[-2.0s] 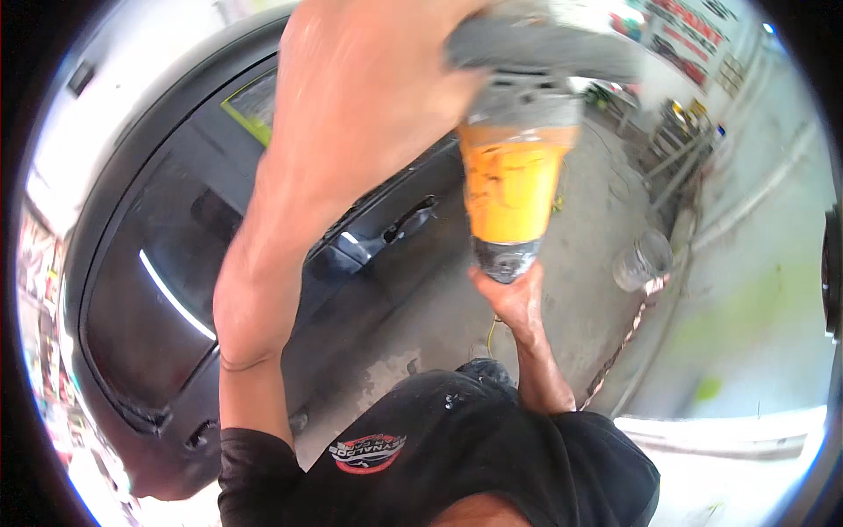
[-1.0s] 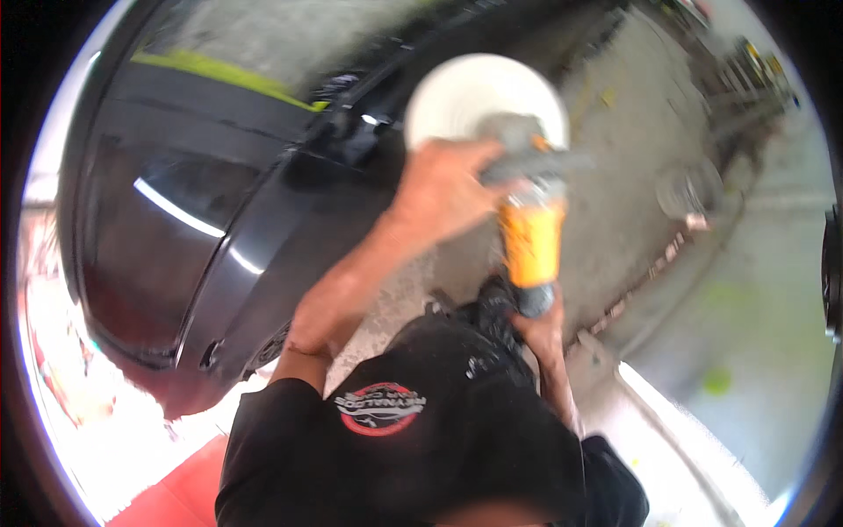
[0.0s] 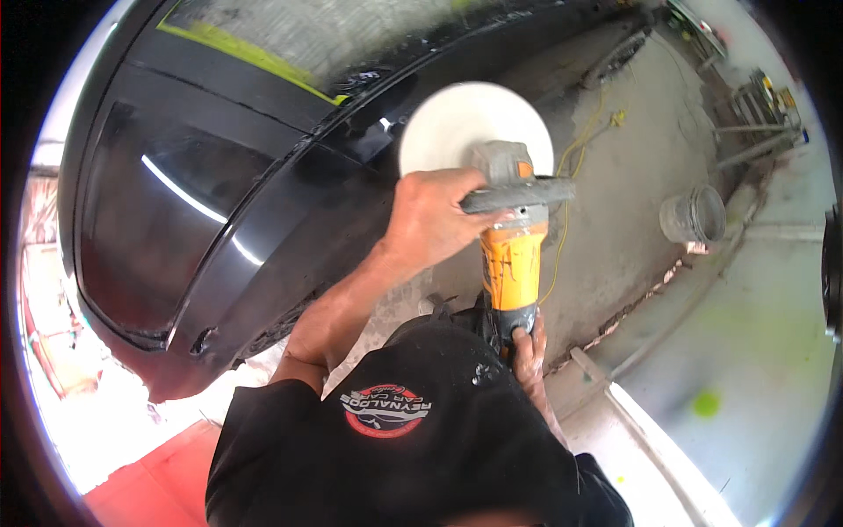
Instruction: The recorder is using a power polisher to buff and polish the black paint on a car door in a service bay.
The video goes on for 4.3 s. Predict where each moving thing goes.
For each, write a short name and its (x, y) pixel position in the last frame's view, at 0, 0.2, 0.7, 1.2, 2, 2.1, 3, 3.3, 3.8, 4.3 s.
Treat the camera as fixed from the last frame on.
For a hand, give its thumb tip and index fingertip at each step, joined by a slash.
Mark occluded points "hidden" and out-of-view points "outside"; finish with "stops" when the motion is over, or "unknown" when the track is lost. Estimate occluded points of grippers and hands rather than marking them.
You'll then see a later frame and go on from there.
yellow power polisher with white pad: (508, 217) (508, 219) (471, 239) (433, 217) (461, 231) (454, 235) (391, 242) (390, 244) (412, 228) (443, 224)
black power cord: (533, 236) (533, 236) (533, 236) (533, 236) (533, 236) (533, 236) (533, 236) (533, 236) (504, 258) (518, 352)
left hand: (502, 210)/(484, 191) (505, 219)/(484, 200) (471, 233)/(455, 219) (432, 213)/(417, 202) (476, 232)/(461, 219) (465, 240)/(453, 225) (396, 243)/(384, 224) (397, 252)/(383, 234) (381, 243)/(365, 224) (422, 244)/(401, 235)
right hand: (519, 334)/(531, 302) (515, 337)/(526, 309) (483, 344)/(506, 312) (453, 320)/(484, 268) (445, 321)/(467, 300) (432, 322)/(455, 306) (402, 331)/(401, 304) (399, 333)/(401, 307) (422, 315)/(440, 295) (501, 370)/(503, 370)

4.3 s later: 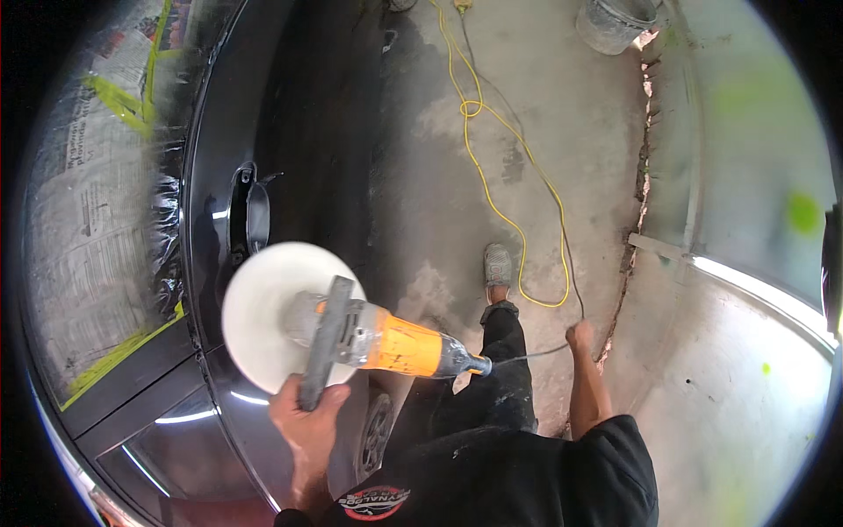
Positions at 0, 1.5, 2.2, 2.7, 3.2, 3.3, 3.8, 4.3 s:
yellow power polisher with white pad: (356, 333) (378, 346) (362, 350) (389, 317) (396, 314) (395, 314) (393, 321) (390, 334)
black power cord: (578, 303) (518, 260) stops
left hand: (349, 383)/(327, 388) (390, 372)/(367, 369) (361, 369)/(330, 372) (385, 336)/(347, 330) (396, 329)/(361, 325) (398, 331)/(362, 327) (406, 337)/(373, 330) (417, 339)/(384, 339)
right hand: (577, 330)/(578, 328) (435, 411)/(434, 356) (432, 419)/(416, 368) (459, 385)/(447, 351) (463, 385)/(450, 352) (464, 385)/(448, 352) (435, 403)/(443, 356) (453, 397)/(438, 369)

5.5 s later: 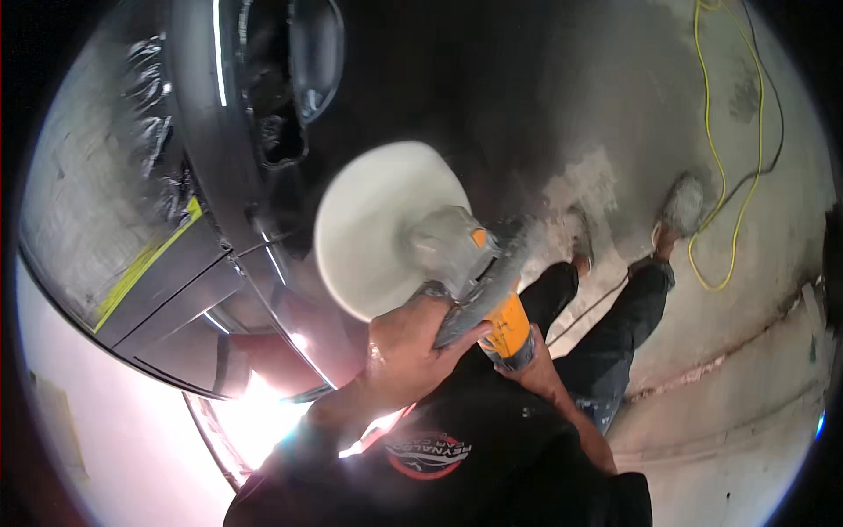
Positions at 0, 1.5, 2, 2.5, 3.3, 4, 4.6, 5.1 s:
yellow power polisher with white pad: (472, 270) (517, 172) (523, 171) (407, 316) (533, 197) (571, 52) (557, 21) (539, 89)
left hand: (493, 333)/(459, 315) (541, 184)/(494, 177) (537, 187)/(490, 172) (389, 413)/(363, 407) (563, 180)/(544, 169) (599, 8)/(571, 0) outside (538, 74)/(506, 63)
right hand: (497, 369)/(515, 328) (540, 317)/(561, 268) (554, 310)/(577, 262) (463, 390)/(481, 340) (533, 307)/(541, 280) (578, 198)/(588, 171) (596, 194)/(607, 155) (580, 252)/(601, 198)

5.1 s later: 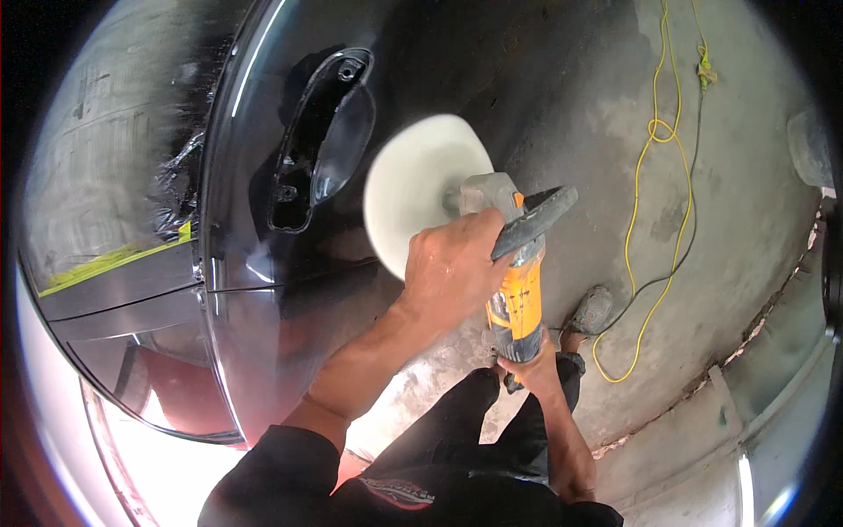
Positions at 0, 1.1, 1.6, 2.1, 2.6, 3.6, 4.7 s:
yellow power polisher with white pad: (503, 237) (467, 192) (534, 57) (350, 318) (362, 250) (337, 380) (366, 376)
left hand: (513, 248)/(494, 236) (409, 231)/(374, 214) outside (275, 396)/(251, 394) (265, 347)/(231, 339) (279, 442)/(260, 449) (319, 444)/(300, 444)
right hand: (502, 362)/(526, 320) (518, 360)/(555, 300) (576, 283)/(614, 224) (462, 427)/(494, 375) (514, 402)/(546, 337) (447, 459)/(465, 411) (411, 454)/(435, 416)

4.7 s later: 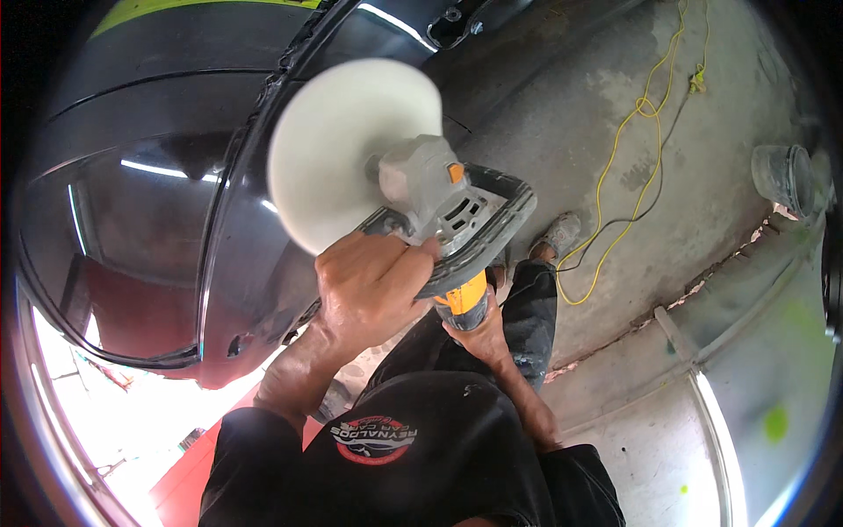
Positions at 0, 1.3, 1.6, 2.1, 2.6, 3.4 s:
yellow power polisher with white pad: (441, 211) (587, 70) (475, 143) (459, 152) (482, 135) (557, 37)
left hand: (425, 271)/(415, 264) (619, 53)/(618, 21) (446, 178)/(437, 183) (416, 206)/(402, 194) (428, 199)/(405, 175) (526, 36)/(516, 5)
right hand: (443, 327)/(471, 281) (538, 230)/(561, 194) (481, 295)/(510, 249) (489, 294)/(525, 256) (526, 300)/(567, 260) (560, 233)/(595, 192)

